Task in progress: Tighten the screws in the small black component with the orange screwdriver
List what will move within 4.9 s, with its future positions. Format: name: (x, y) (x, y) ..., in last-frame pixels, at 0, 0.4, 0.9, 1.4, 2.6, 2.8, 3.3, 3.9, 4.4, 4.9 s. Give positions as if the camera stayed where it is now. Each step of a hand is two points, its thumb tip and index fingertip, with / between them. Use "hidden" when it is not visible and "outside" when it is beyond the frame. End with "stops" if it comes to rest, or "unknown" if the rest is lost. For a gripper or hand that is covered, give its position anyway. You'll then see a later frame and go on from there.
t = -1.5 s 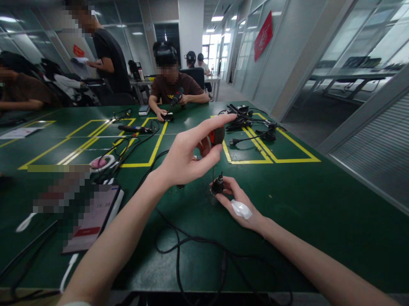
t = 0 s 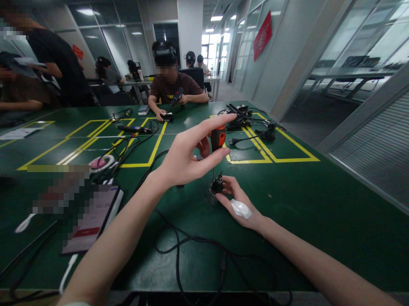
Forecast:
left hand: (228, 152)/(238, 120) (227, 150)/(232, 124) (225, 148)/(235, 120) (225, 150)/(237, 120) (224, 149)/(240, 117) (222, 147)/(239, 117) (221, 148)/(236, 121) (226, 149)/(235, 124) (227, 149)/(229, 127) (220, 143)/(219, 124)

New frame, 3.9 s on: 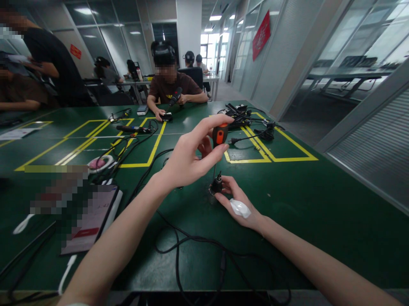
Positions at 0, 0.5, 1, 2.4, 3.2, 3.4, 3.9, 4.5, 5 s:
orange and black screwdriver: (218, 144) (216, 143) (210, 141) (212, 145) (210, 146) (212, 145) (211, 145) (215, 144) (216, 146)
left hand: (225, 148)/(233, 124) (226, 149)/(228, 127) (219, 143)/(218, 124) (225, 149)/(229, 121) (224, 152)/(228, 123) (215, 151)/(231, 121) (216, 150)/(232, 119) (220, 149)/(236, 120) (225, 152)/(236, 124)

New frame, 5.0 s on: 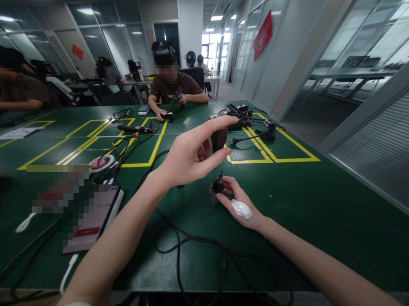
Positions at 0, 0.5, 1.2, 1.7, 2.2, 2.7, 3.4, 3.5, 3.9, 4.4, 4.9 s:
left hand: (227, 152)/(238, 124) (224, 148)/(242, 119) (220, 152)/(241, 120) (222, 156)/(240, 114) (225, 156)/(234, 120) (217, 157)/(236, 116) (226, 167)/(238, 115) (225, 166)/(238, 114) (221, 164)/(234, 119) (218, 160)/(230, 126) (215, 157)/(230, 126)

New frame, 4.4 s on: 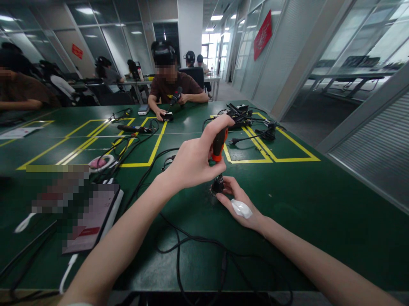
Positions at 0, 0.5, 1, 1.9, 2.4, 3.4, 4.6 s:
left hand: (218, 159)/(230, 125) (215, 157)/(230, 125) (214, 158)/(229, 125) (214, 157)/(227, 125) (214, 157)/(226, 124) (221, 157)/(240, 117) (226, 155)/(240, 115)

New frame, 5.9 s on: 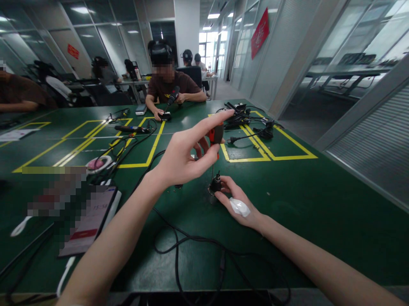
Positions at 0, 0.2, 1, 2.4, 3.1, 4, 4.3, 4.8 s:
left hand: (216, 148)/(236, 117) (220, 150)/(232, 119) (221, 149)/(234, 115) (220, 152)/(234, 118) (217, 147)/(228, 121) (224, 149)/(227, 125) (213, 148)/(234, 121) (219, 147)/(229, 124)

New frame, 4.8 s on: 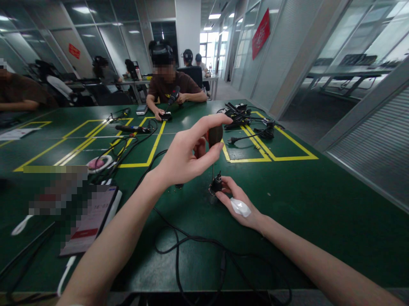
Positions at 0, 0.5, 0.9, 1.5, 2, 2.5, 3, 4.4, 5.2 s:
left hand: (220, 147)/(230, 124) (219, 149)/(232, 125) (224, 148)/(230, 125) (225, 150)/(236, 118) (226, 151)/(239, 116) (226, 150)/(232, 123) (228, 152)/(231, 125) (224, 150)/(239, 118) (225, 150)/(234, 122)

